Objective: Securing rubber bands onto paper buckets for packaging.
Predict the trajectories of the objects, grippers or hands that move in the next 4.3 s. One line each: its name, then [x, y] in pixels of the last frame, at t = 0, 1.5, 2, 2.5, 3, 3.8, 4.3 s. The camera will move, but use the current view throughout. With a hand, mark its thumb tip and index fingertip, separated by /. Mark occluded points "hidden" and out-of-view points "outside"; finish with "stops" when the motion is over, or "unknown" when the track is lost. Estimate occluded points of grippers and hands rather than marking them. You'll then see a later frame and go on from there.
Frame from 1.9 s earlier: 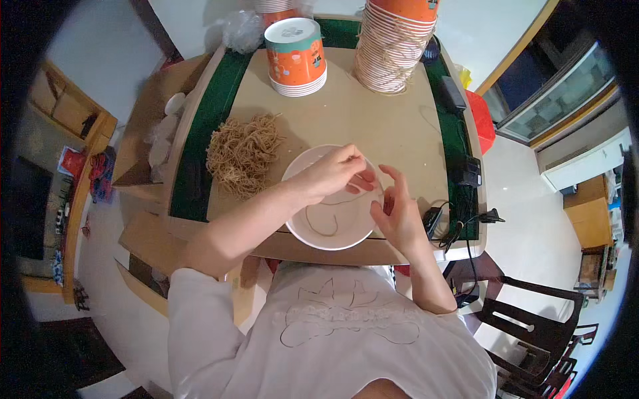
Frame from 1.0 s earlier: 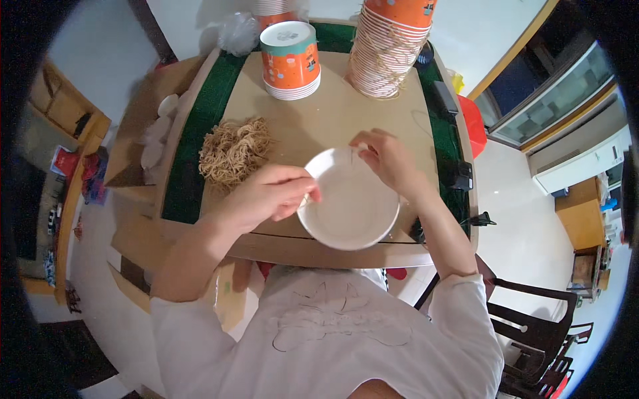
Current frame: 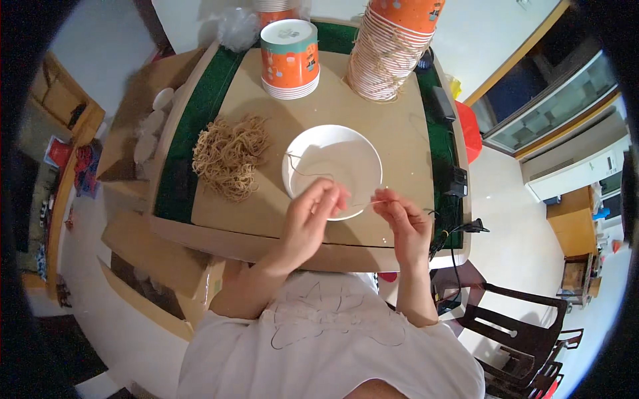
orange paper bucket: [332, 170] [332, 188] [324, 185] [338, 173] [341, 168] [298, 158] [313, 157]
piece of tan twine: [344, 206] [334, 232] [328, 235] [310, 224] [310, 223] [331, 189] [332, 199]
left hand: [334, 191]/[344, 199] [326, 204]/[327, 194] [331, 205]/[336, 181] [314, 197]/[322, 176] [322, 191]/[325, 175] [316, 188]/[318, 174] [321, 188]/[325, 170]
right hand: [393, 204]/[382, 194] [357, 203]/[357, 195] [352, 206]/[351, 201] [341, 214]/[341, 210] [330, 229]/[330, 224] [341, 190]/[342, 186] [342, 201]/[343, 196]

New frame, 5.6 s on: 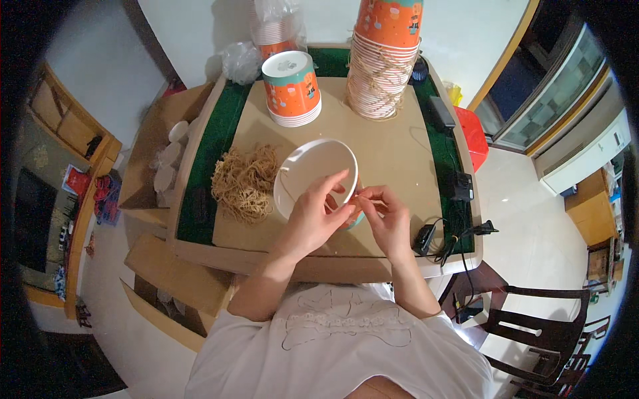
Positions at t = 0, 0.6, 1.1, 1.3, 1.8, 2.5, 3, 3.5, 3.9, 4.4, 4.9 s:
orange paper bucket: [316, 178] [321, 173] [321, 173] [321, 173] [318, 174] [314, 183] [313, 185] [326, 190] stops
piece of tan twine: [355, 199] [351, 228] [358, 222] [361, 223] [349, 196] [349, 197] [358, 207] [358, 211] [362, 194] [366, 202] [362, 199]
left hand: [348, 206]/[351, 188] [353, 203]/[353, 197] [358, 196]/[349, 198] [357, 204]/[351, 195] [336, 198]/[342, 181] [344, 201]/[350, 181] [349, 197]/[349, 197] [354, 195]/[357, 197] [361, 199]/[353, 202] [365, 210]/[363, 206] [358, 201]/[360, 203]
right hand: [362, 201]/[363, 196] [360, 203]/[356, 204] [363, 203]/[364, 202] [371, 198]/[372, 195] [356, 190]/[361, 186] [357, 193]/[359, 189] [366, 208]/[371, 199] [364, 185]/[366, 182] [364, 192]/[367, 192] [370, 203]/[369, 199] [369, 207]/[368, 200]

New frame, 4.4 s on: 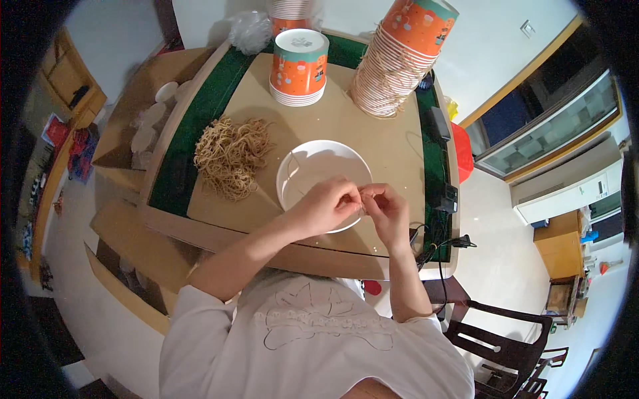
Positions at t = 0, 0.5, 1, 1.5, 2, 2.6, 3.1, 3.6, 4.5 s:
left hand: [359, 205]/[357, 200] [353, 194]/[354, 196] [355, 197]/[358, 195] [354, 196]/[356, 192] [354, 194]/[358, 187] [353, 190]/[352, 188] [353, 186]/[352, 186] stops

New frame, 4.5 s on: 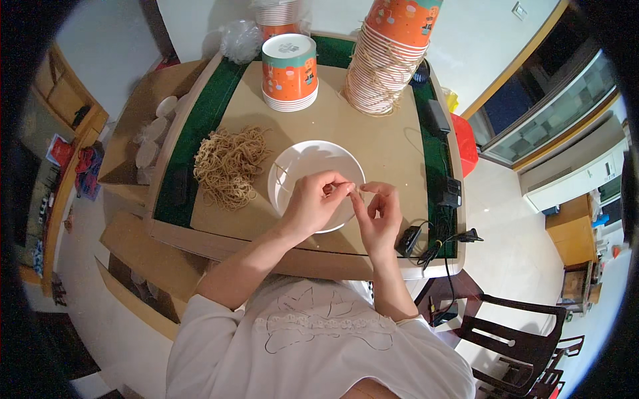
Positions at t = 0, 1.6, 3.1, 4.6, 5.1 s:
orange paper bucket: [316, 180] [316, 180] [316, 180] [335, 215] [351, 144]
piece of tan twine: [356, 190] [351, 188] [364, 194] hidden [297, 184]
left hand: [350, 187]/[347, 188] [341, 180]/[341, 183] [359, 180]/[358, 183] [303, 192]/[310, 202] [317, 113]/[317, 86]
right hand: [356, 194]/[366, 189] [355, 196]/[356, 196] [364, 204]/[367, 201] [372, 195]/[360, 194] [407, 150]/[392, 132]

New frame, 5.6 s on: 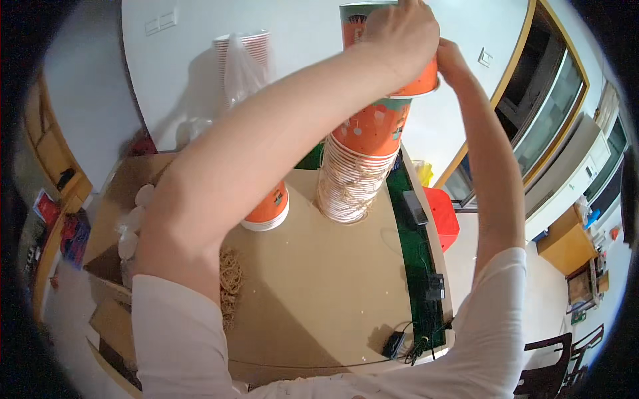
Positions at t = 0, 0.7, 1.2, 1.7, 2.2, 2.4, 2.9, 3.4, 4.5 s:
orange paper bucket: [389, 52] [378, 110] [371, 117] stops
orange paper bucket: [267, 203] [267, 203] [254, 181] [259, 162] [265, 173] [289, 284] [303, 314] stops
left hand: [412, 28]/[403, 13] [345, 117]/[347, 79] [233, 177]/[235, 180] [227, 152]/[229, 150] [184, 158]/[216, 140] [235, 275]/[237, 246] [252, 293]/[251, 285] [223, 227]/[222, 227] [307, 346]/[305, 343]
right hand: [414, 40]/[408, 42] [453, 86]/[450, 74] [296, 198]/[297, 169] [296, 189]/[296, 152] [352, 142]/[336, 125] [362, 262]/[357, 232] [369, 309]/[366, 293] [373, 340]/[371, 333] [320, 350]/[320, 347]

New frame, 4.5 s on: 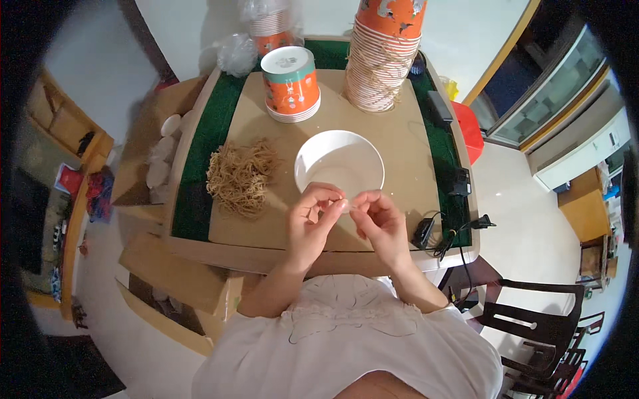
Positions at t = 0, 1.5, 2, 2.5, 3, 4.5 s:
orange paper bucket: [339, 168] [339, 168] [339, 168] [319, 164] [323, 166] [328, 171]
piece of tan twine: [345, 203] [364, 239] [393, 226] [353, 229] [354, 227] [326, 237]
left hand: [341, 204]/[339, 199] [376, 211]/[370, 209] [368, 192]/[367, 183] [338, 191]/[343, 176] [347, 187]/[354, 181] [370, 196]/[362, 195]
right hand: [354, 210]/[354, 206] [381, 215]/[382, 212] [389, 192]/[390, 193] [356, 186]/[360, 181] [361, 190]/[364, 185] [370, 166]/[369, 170]

